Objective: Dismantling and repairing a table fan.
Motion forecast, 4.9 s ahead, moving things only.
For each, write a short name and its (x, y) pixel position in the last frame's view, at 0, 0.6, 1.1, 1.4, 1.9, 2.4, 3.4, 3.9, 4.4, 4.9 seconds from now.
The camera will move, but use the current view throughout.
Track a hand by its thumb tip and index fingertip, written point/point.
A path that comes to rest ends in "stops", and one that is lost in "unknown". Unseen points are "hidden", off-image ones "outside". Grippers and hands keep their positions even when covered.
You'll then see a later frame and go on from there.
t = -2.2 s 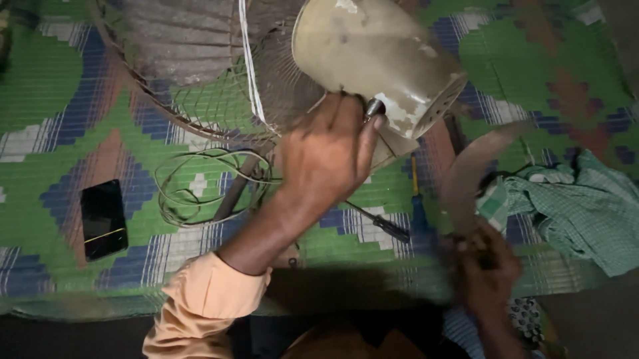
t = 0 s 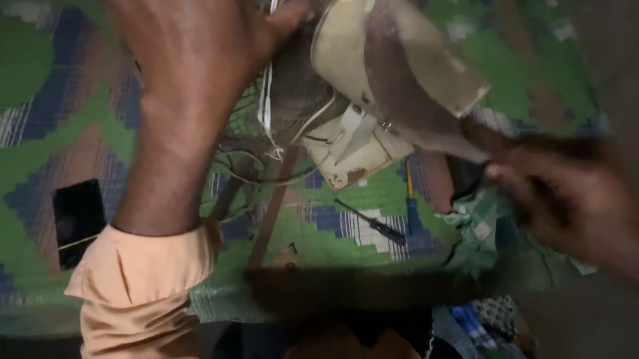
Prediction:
table fan with cream motor housing and wire guard: (319, 65) (315, 67) (312, 69) (313, 73) (328, 80) (333, 79) (322, 75) (316, 77) (345, 77) (331, 75)
curved sickle blade: (424, 120) (467, 75) (478, 150) (507, 196) (422, 211) (419, 209) (417, 206) (466, 226) (507, 206) (496, 182)
right hand: (525, 164)/(508, 155) (564, 167)/(548, 156) (539, 215)/(529, 189) (490, 246)/(494, 231) (410, 241)/(413, 235) (408, 240)/(407, 236) (405, 244)/(407, 233) (439, 262)/(445, 263) (503, 247)/(517, 230) (493, 202)/(497, 192)

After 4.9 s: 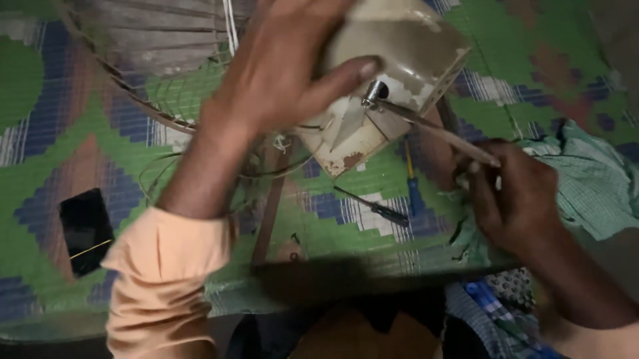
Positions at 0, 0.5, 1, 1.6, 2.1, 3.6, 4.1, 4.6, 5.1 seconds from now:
table fan with cream motor housing and wire guard: (285, 50) (272, 47) (275, 38) (282, 54) (282, 54) (303, 31) (304, 29) (309, 23) (350, 29)
curved sickle blade: (444, 137) (444, 130) (446, 129) (462, 200) (346, 213) (353, 224) stops
left hand: (368, 72)/(367, 3) (393, 80)/outside (392, 81)/outside (313, 178)/(302, 144) (309, 220)/(301, 206) (208, 42)/(155, 3) (198, 36)/(157, 5) (218, 47)/(157, 11) (270, 86)/(198, 42)
right hand: (468, 167)/(471, 155) (482, 155)/(466, 175) (493, 150)/(449, 174) (445, 209)/(435, 209) (357, 230)/(365, 207) outside unknown

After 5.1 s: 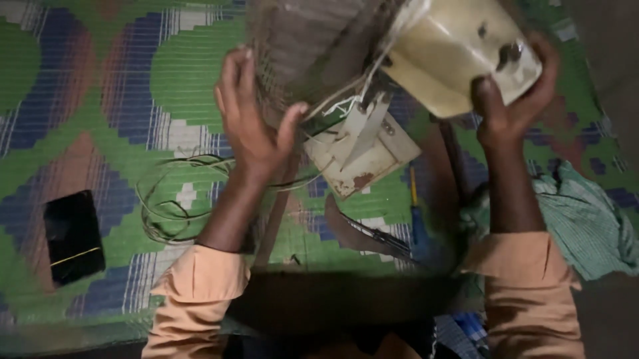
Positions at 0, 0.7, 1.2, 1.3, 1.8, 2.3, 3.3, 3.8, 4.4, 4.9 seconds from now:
table fan with cream motor housing and wire guard: (379, 55) (378, 52) (373, 47) (368, 47) (372, 55) (376, 54) (424, 63) (417, 57) (369, 49) (385, 56)
white string: (384, 50) (384, 50) (475, 18) (524, 52) (459, 119) (408, 89) (401, 103) (401, 103) (401, 103) hidden
left hand: (302, 100)/(243, 52) (383, 116)/(373, 66) (461, 78)/(471, 33) (484, 118)/(497, 89) (425, 258)/(430, 242) (242, 120)/(230, 106) (403, 150)/(357, 110) (369, 124)/(339, 103) (327, 89)/(319, 92) (316, 103)/(305, 99)
right hand: (482, 84)/(524, 41) (456, 95)/(510, 60) (451, 100)/(509, 61) (448, 101)/(507, 64) (453, 98)/(507, 64) (383, 155)/(426, 126) (552, 85)/(543, 72) (550, 93)/(577, 68) (391, 119)/(470, 35) (317, 129)/(332, 87)

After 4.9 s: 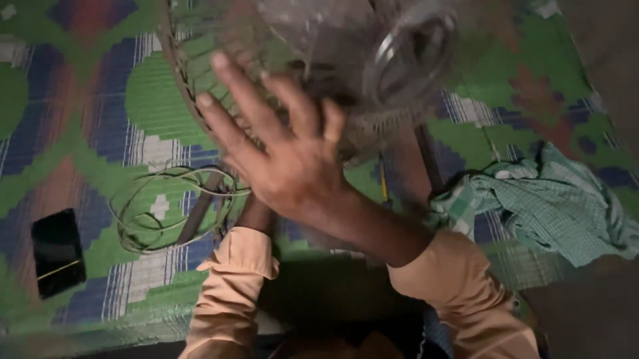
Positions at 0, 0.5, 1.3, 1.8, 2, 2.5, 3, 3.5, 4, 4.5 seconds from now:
table fan with cream motor housing and wire guard: (324, 55) (356, 69) (402, 87) (406, 89) (387, 96) (382, 107) (380, 109) (378, 110) (386, 104) (359, 98)
left hand: (270, 107)/(261, 103) (257, 140)/(242, 120) (332, 231)/(298, 150) (370, 224)/(352, 160) (379, 218)/(361, 159) (381, 219)/(367, 174) (390, 231)/(375, 190) (390, 227)/(364, 201) (374, 224)/(346, 197) (235, 175)/(254, 147)
right hand: (226, 137)/(215, 95) (252, 190)/(247, 162) (442, 150)/(467, 120) (481, 156)/(473, 147) (451, 196)/(458, 160) (423, 218)/(474, 201) (414, 198)/(466, 179) (409, 205)/(470, 176) (415, 213)/(421, 201) (375, 215)/(379, 201)

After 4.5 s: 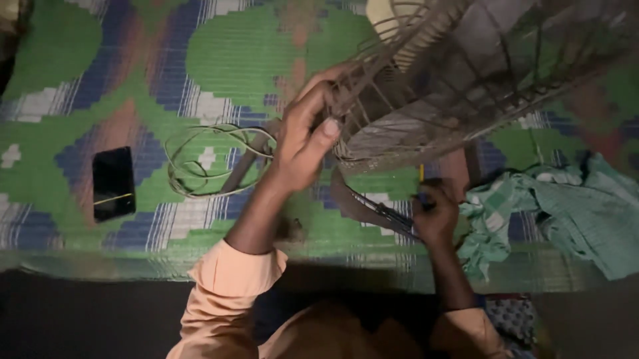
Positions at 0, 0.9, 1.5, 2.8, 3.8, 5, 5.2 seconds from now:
table fan with cream motor housing and wire guard: (449, 70) (450, 60) (478, 65) (457, 72) (469, 67) (461, 78) (469, 74)
left hand: (332, 123)/(337, 104) (316, 101)/(320, 96) (406, 186)/(388, 163) (446, 191)/(426, 172) (437, 206)/(432, 162) (442, 184)/(437, 168) (445, 191)/(441, 166)
right hand: (414, 200)/(420, 186) (417, 201)/(424, 189) (465, 189)/(470, 184) (529, 199)/(583, 173) (477, 175)/(557, 167) (481, 219)/(512, 213) (473, 211)/(513, 203)

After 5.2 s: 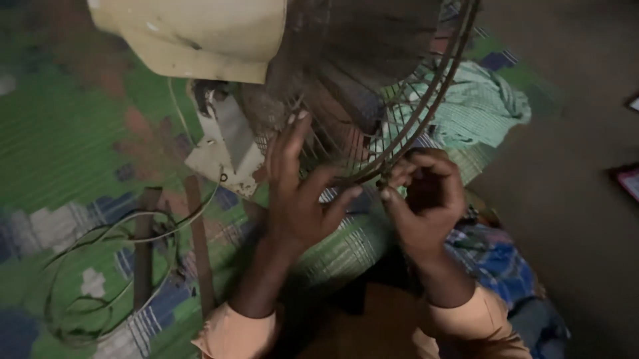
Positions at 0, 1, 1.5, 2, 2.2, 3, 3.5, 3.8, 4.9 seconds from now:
table fan with cream motor housing and wire guard: (305, 65) (255, 51) (276, 15) (269, 16) (266, 24) outside outside outside outside
left hand: (357, 186)/(338, 165) (110, 187)/(116, 159) (95, 148)/(97, 109) outside outside outside outside outside outside
right hand: (392, 187)/(417, 160) outside unknown

